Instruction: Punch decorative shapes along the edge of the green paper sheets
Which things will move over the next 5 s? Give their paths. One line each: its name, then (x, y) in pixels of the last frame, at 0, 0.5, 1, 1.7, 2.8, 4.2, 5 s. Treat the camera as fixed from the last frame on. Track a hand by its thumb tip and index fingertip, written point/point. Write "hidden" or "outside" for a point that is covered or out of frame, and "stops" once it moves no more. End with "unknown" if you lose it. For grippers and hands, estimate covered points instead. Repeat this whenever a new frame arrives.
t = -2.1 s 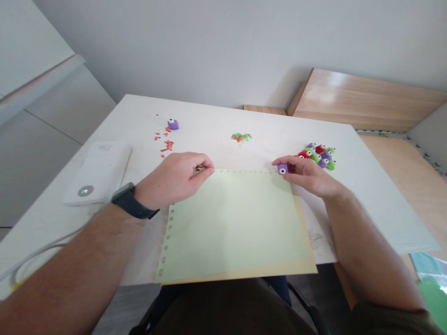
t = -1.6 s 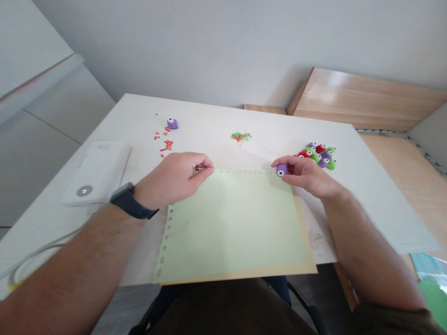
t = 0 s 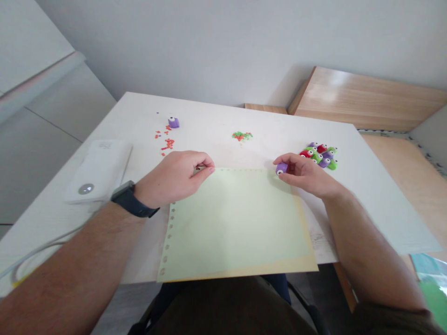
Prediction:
purple one-eyed craft punch: (281, 168) (283, 164) (285, 162) (287, 159) (255, 154) (292, 156) (293, 161)
left hand: (213, 169)/(212, 172) (213, 169)/(212, 172) (213, 169)/(212, 172) (213, 169)/(212, 173) (215, 172)/(215, 177) stops
right hand: (279, 176)/(275, 165) (282, 165)/(278, 158) (284, 162)/(280, 159) (287, 157)/(287, 153) (254, 153)/(254, 151) (293, 157)/(291, 152) (297, 166)/(292, 163)

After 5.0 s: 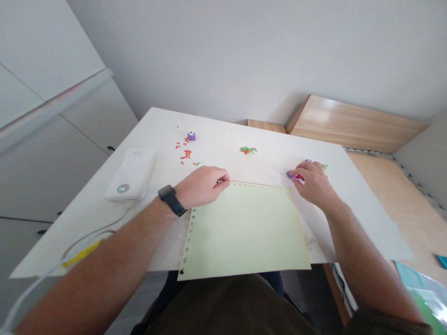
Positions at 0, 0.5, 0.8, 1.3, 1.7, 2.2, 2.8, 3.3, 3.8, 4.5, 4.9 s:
right hand: (294, 179)/(290, 176) (290, 181)/(286, 184) (288, 181)/(285, 183) (291, 184)/(287, 187) (290, 185)/(286, 188) (290, 184)/(285, 186) (289, 184)/(283, 186) (289, 184)/(284, 188) (293, 182)/(288, 184) (292, 186)/(286, 185) (292, 187)/(285, 186)

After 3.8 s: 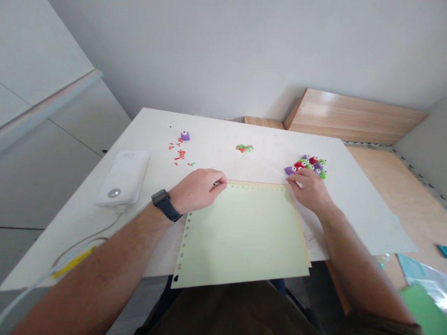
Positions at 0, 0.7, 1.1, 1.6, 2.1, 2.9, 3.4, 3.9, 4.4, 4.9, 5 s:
purple one-eyed craft punch: (185, 136) (185, 136) (185, 136) (185, 136) (185, 136) (185, 136) (185, 136) (185, 136) (186, 135) (201, 118) (219, 124)
light green paper sheet with punched edges: (241, 232) (241, 232) (241, 232) (241, 232) (241, 227) (248, 220) (236, 230) (230, 233) (230, 240) stops
left hand: (225, 184)/(224, 188) (225, 184)/(224, 188) (224, 185)/(223, 189) (224, 185)/(223, 189) (224, 182)/(224, 185) (225, 177)/(221, 177) (230, 175)/(228, 176) (222, 172)/(215, 183) (222, 174)/(217, 186) (223, 176)/(219, 185) (222, 175)/(220, 183)
right hand: (291, 180)/(286, 181) (291, 184)/(284, 183) (291, 185)/(284, 184) (289, 185)/(281, 182) (287, 181)/(285, 180) (290, 180)/(293, 186) (263, 166)/(264, 173) (217, 141)/(219, 138) (184, 141)/(185, 133) (200, 119)/(204, 116) (216, 125)/(220, 117)

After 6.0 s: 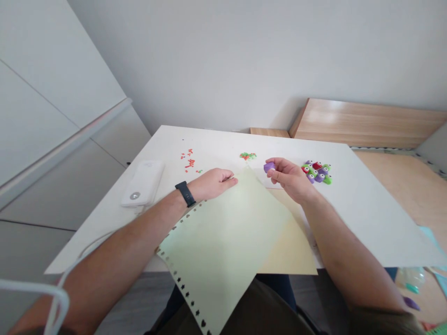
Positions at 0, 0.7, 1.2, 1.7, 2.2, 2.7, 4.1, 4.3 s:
purple one-eyed craft punch: (269, 167) (262, 173) stops
left hand: (239, 180)/(225, 186) (244, 186)/(232, 194) stops
right hand: (269, 172)/(267, 163) (261, 180)/(260, 169) (260, 179)/(259, 168) (260, 176)/(258, 168) (261, 176)/(258, 168) (260, 176)/(258, 168) (260, 180)/(258, 169) (259, 180)/(257, 169)

